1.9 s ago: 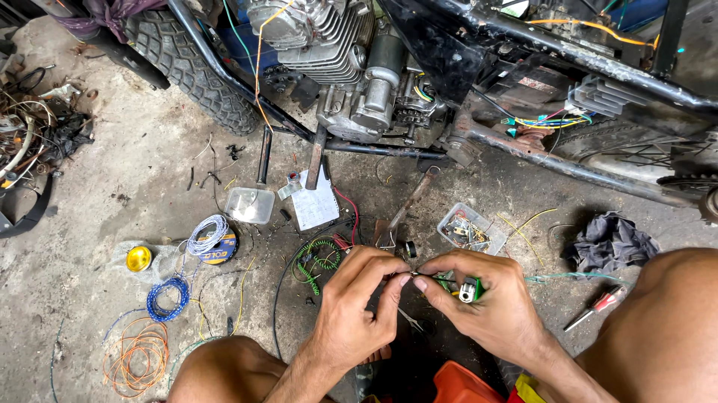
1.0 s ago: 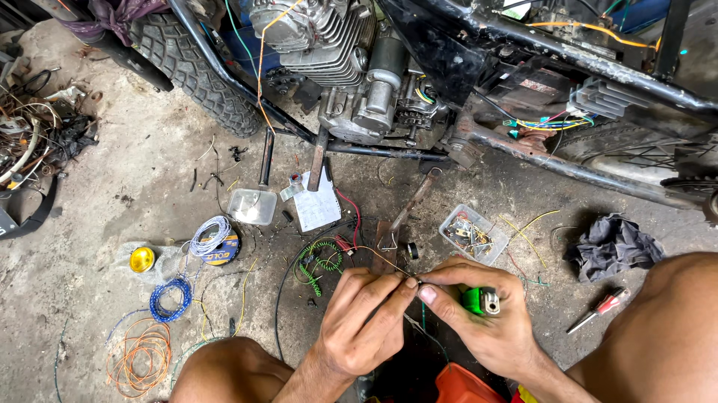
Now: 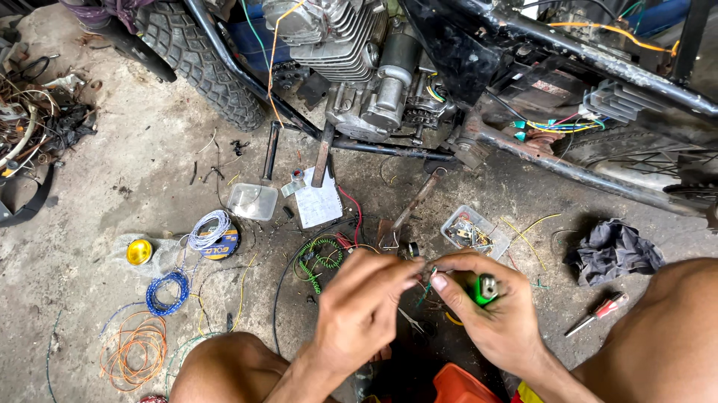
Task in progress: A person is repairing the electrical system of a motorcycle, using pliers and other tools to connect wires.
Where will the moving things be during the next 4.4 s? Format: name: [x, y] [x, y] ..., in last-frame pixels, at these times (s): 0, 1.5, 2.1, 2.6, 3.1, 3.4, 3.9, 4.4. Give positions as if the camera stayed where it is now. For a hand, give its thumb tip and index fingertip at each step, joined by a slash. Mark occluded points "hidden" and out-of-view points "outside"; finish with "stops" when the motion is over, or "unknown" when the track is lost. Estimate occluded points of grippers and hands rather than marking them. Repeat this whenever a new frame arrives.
green lighter: [485, 289] [471, 289] [471, 296] [478, 293] [483, 315] [484, 318] [478, 330] [485, 290]
thin green wire: [425, 291] [427, 292] [431, 298] [434, 300] [443, 283] [441, 287] [454, 278] [440, 293]
left hand: [408, 280]/[419, 266] [414, 291]/[420, 290] [416, 297]/[427, 300] [417, 289]/[426, 294] [411, 277]/[433, 279] [427, 293]/[431, 278] [423, 288]/[431, 289] [426, 288]/[429, 294]
right hand: [435, 282]/[433, 267] [430, 300]/[427, 304] [432, 303]/[434, 312] [438, 307]/[439, 316] [442, 295]/[441, 282] [445, 301]/[443, 284] [450, 306]/[445, 293] [445, 302]/[441, 296]

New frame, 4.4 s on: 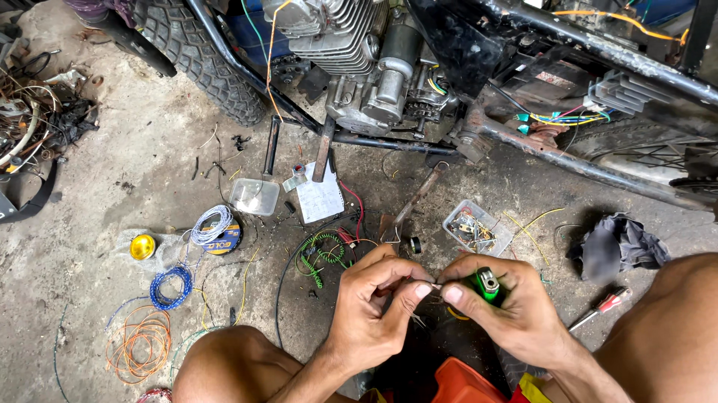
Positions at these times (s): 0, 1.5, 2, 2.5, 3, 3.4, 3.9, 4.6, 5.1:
green lighter: [486, 283] [496, 291] [488, 331] [492, 326] [492, 318] [489, 291] [502, 277] [467, 312] [451, 322]
thin green wire: [440, 287] [448, 273] [453, 267] [451, 270] [455, 270] [440, 269] [448, 280] [511, 257] [511, 268]
left hand: [425, 281]/[429, 288] [427, 303]/[431, 290] [424, 292]/[428, 287] [426, 293]/[431, 286] [422, 293]/[422, 259] [396, 267]/[409, 223] [415, 277]/[416, 280] [410, 272]/[405, 222] [414, 278]/[414, 227]
right hand: [445, 296]/[441, 290] [445, 300]/[442, 304] [440, 302]/[441, 291] [444, 300]/[444, 288] [440, 296]/[442, 285] [442, 276]/[443, 268] [450, 278]/[451, 267] [437, 288]/[435, 277] [438, 307]/[429, 280]

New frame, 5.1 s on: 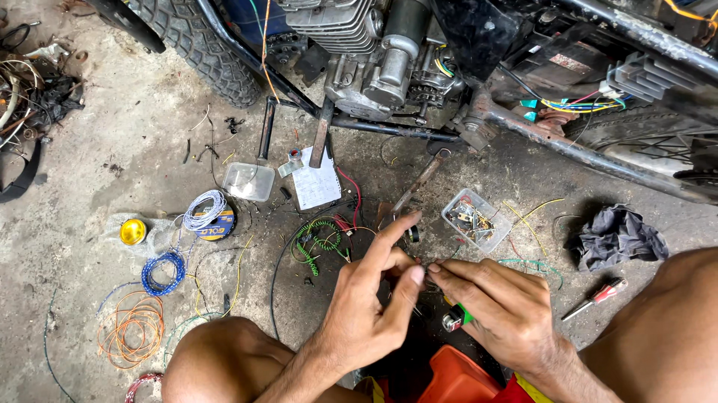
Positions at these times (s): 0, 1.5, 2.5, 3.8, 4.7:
green lighter: [457, 317] [494, 288] [486, 298] [488, 291] [501, 301]
thin green wire: [522, 262] [456, 255] stops
left hand: [419, 271]/[420, 217] [430, 284]/[431, 286] [422, 278]/[426, 285] [429, 285]/[434, 293] [431, 279]/[432, 284]
right hand: [443, 301]/[433, 273] [439, 290]/[443, 286] [440, 289]/[444, 284] [443, 290]/[449, 292] [438, 289]/[444, 275]

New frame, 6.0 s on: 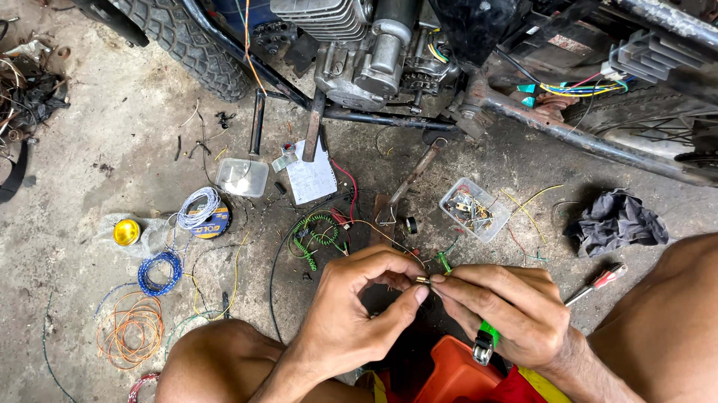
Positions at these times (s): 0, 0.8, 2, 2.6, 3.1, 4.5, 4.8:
green lighter: [486, 340] hidden [415, 291] stops
thin green wire: [451, 246] [399, 259] [418, 244] [431, 248] [416, 258] [464, 292] [460, 276]
yellow-handled pliers: hidden [434, 281] [449, 293] [472, 258] [544, 237] outside hidden
small brass wire terminal: [422, 280] [351, 264] [349, 239] [354, 245] [337, 257] [368, 276] [367, 267]
left hand: [424, 291]/[427, 283] [355, 273]/[357, 274] [349, 244]/[349, 250] [346, 252]/[351, 248] [332, 267]/[333, 263] [363, 287]/[360, 287] [363, 275]/[360, 280]
right hand: [444, 304]/[440, 281] [445, 222]/[442, 234] [463, 275]/[452, 258] [463, 254]/[471, 250] [539, 200]/[562, 198] [393, 277]/[397, 260] [394, 286]/[390, 255]

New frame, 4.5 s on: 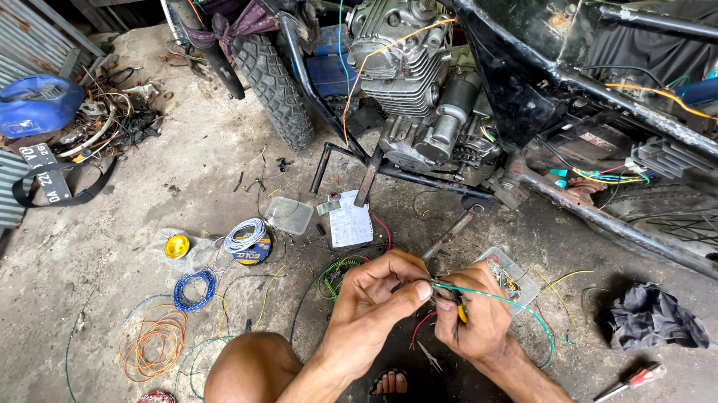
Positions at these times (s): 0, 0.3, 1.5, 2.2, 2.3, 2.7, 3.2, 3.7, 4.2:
thin green wire: [510, 302] [507, 290] [499, 277] [484, 261] [474, 258] [462, 257] [478, 261] [442, 287] [439, 281]
yellow-handled pliers: [457, 305] [455, 299] [460, 301] [447, 284] [445, 284] [452, 284] [463, 290] [486, 283] [496, 272]
small brass wire terminal: [431, 282] [431, 275] [435, 276] [427, 271] [426, 270] [432, 274] [431, 273] [420, 283] [429, 266]
left hand: [427, 290]/[423, 290] [427, 281]/[423, 285] [431, 281]/[429, 283] [424, 277]/[423, 278] [422, 276]/[422, 276] [426, 281]/[425, 278] [428, 278]/[426, 279] [422, 284]/[419, 285] [435, 280]/[435, 277]
right hand: [443, 297]/[446, 285] [446, 301]/[441, 279] [447, 314]/[442, 304] [445, 312]/[432, 324] [452, 311]/[433, 331] [453, 313]/[439, 321] [451, 313]/[440, 312] [446, 298]/[454, 281] [450, 296]/[445, 289]

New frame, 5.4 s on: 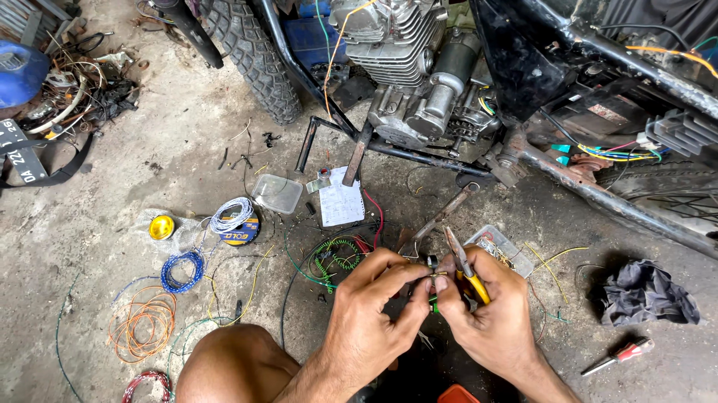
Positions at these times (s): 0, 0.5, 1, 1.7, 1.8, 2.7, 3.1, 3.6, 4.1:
thin green wire: [309, 272] [381, 272] [381, 276] [380, 283] [380, 285] [384, 286] [381, 283] [383, 289] [382, 291]
yellow-handled pliers: [468, 272] [442, 272] [442, 286] [441, 297] [441, 298] [442, 300] [435, 286] [444, 299] [435, 289]
small brass wire terminal: [438, 272] [418, 260] [418, 263] stops
left hand: [427, 283]/[430, 273] [407, 269]/[411, 266] [406, 270]/[410, 270] [405, 275]/[405, 286] [405, 277]/[403, 290] [409, 279]/[409, 287] [404, 276]/[405, 279] [409, 281]/[410, 280] [405, 278]/[406, 285]
right hand: [444, 277]/[447, 284] [446, 283]/[435, 276] [438, 289]/[432, 274] [434, 294]/[430, 290] [433, 296]/[427, 285] [433, 287]/[438, 304] [444, 287]/[433, 293] [442, 290]/[441, 300] [442, 295]/[434, 293]

